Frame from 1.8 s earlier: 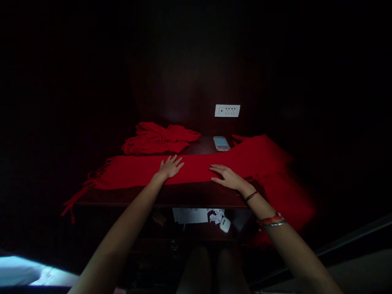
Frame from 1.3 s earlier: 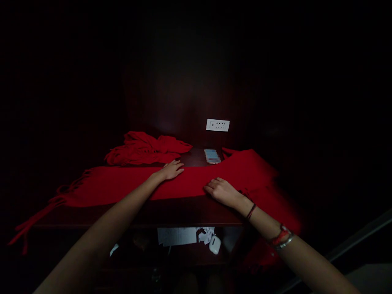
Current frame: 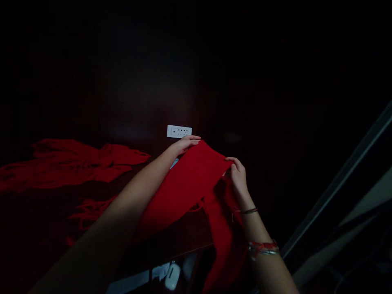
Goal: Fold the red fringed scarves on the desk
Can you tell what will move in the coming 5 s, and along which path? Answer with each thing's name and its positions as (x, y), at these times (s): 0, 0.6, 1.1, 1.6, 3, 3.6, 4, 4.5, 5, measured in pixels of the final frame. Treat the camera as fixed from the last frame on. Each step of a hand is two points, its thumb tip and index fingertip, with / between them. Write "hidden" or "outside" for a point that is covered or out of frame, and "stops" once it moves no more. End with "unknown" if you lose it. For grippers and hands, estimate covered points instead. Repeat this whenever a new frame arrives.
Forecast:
red fringed scarf: (187, 180) (193, 184) (181, 189) (179, 190) (179, 188) (179, 188) (178, 187) stops
left hand: (198, 144)/(201, 139) (194, 160)/(195, 158) (147, 185)/(147, 184) (141, 191)/(137, 191) (139, 188)/(141, 186) (138, 187)/(140, 186) (136, 189)/(138, 186) stops
right hand: (231, 166)/(224, 160) (231, 178)/(230, 175) (175, 214)/(171, 206) (155, 235)/(152, 224) (131, 216)/(138, 218) (131, 224)/(129, 221) (132, 224)/(134, 223) (129, 219)/(127, 220) (108, 239)/(105, 231)

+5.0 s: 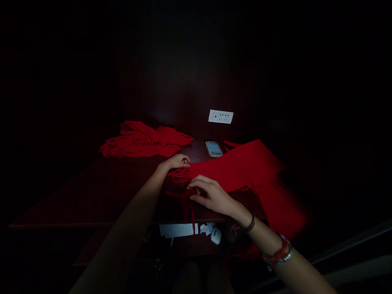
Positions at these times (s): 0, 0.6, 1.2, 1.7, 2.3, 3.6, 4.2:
red fringed scarf: (232, 168) (231, 168) (233, 167) (253, 161) (244, 167) (212, 185) (214, 177)
left hand: (189, 166)/(189, 164) (190, 165)/(189, 164) (191, 160)/(192, 159) (247, 133)/(251, 130) (238, 151)/(234, 149) (196, 170)/(196, 167) (198, 159)/(195, 164)
right hand: (193, 195)/(189, 190) (203, 194)/(200, 193) (205, 182)/(202, 182) (288, 157)/(283, 151) (260, 156)/(261, 156) unknown

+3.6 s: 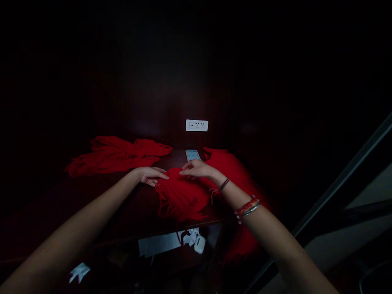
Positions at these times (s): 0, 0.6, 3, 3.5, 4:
red fringed scarf: (187, 192) (190, 184) (132, 181) (151, 179) (159, 184)
left hand: (169, 179)/(171, 176) (172, 168)/(170, 173) unknown

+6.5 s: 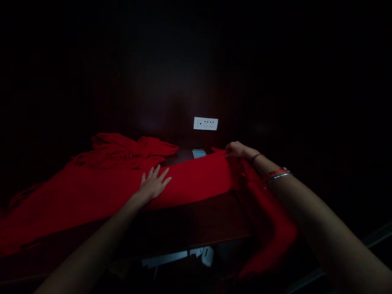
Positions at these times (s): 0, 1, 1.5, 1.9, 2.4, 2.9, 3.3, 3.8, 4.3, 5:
red fringed scarf: (165, 186) (170, 180) (171, 183) (165, 183) (161, 185) (153, 187) (158, 189) (162, 186) (164, 185) (155, 188)
left hand: (170, 179)/(167, 169) (166, 180)/(166, 170) (164, 179)/(163, 170) (152, 170)/(150, 162) (80, 187)/(79, 182) (73, 175)/(73, 167) (169, 182)/(167, 174) (173, 183)/(171, 173) (187, 175)/(184, 169) (193, 186)/(195, 176)

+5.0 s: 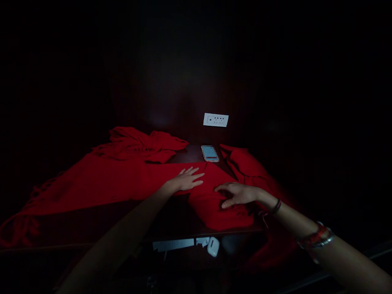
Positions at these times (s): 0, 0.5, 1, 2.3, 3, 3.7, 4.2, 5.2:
red fringed scarf: (167, 180) (166, 178) (165, 178) (168, 176) (169, 174) (172, 173) (173, 173) (170, 170)
left hand: (202, 180)/(203, 172) (193, 175)/(193, 168) (200, 179)/(198, 169) (177, 190)/(190, 187) (173, 184)/(187, 179) (184, 175)/(184, 168) (187, 173)/(185, 165) (182, 179)/(180, 181)
right hand: (222, 204)/(215, 193) (213, 219)/(213, 214) (214, 189)/(210, 182) (214, 165)/(216, 166) (211, 160)/(212, 154) (202, 167)/(198, 169) (201, 186)/(199, 173) (220, 155)/(222, 151)

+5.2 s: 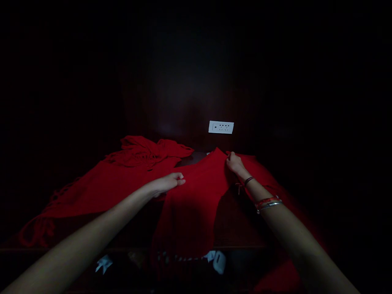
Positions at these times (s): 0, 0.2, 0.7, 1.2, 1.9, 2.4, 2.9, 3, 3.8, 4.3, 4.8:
red fringed scarf: (175, 176) (174, 180) (174, 181) (180, 180) (179, 181) (179, 180) (177, 179) (177, 177) (171, 184) (169, 187) (169, 186)
left hand: (186, 187)/(184, 188) (176, 200)/(175, 196) (196, 168)/(193, 169) (217, 158)/(216, 154) (210, 157)/(212, 154) (208, 180)/(204, 177) (203, 188)/(198, 179) (200, 197)/(197, 182) (164, 222)/(188, 196) (155, 226)/(184, 207) (180, 210)/(187, 191)
right hand: (225, 162)/(227, 158) (209, 176)/(214, 167) (220, 172)/(222, 172) (228, 168)/(229, 168) (231, 170)/(228, 166) (220, 163)/(219, 160) (208, 179)/(211, 169) (207, 184)/(210, 174) (203, 193)/(204, 181) (199, 202)/(202, 187) (198, 221)/(198, 199)

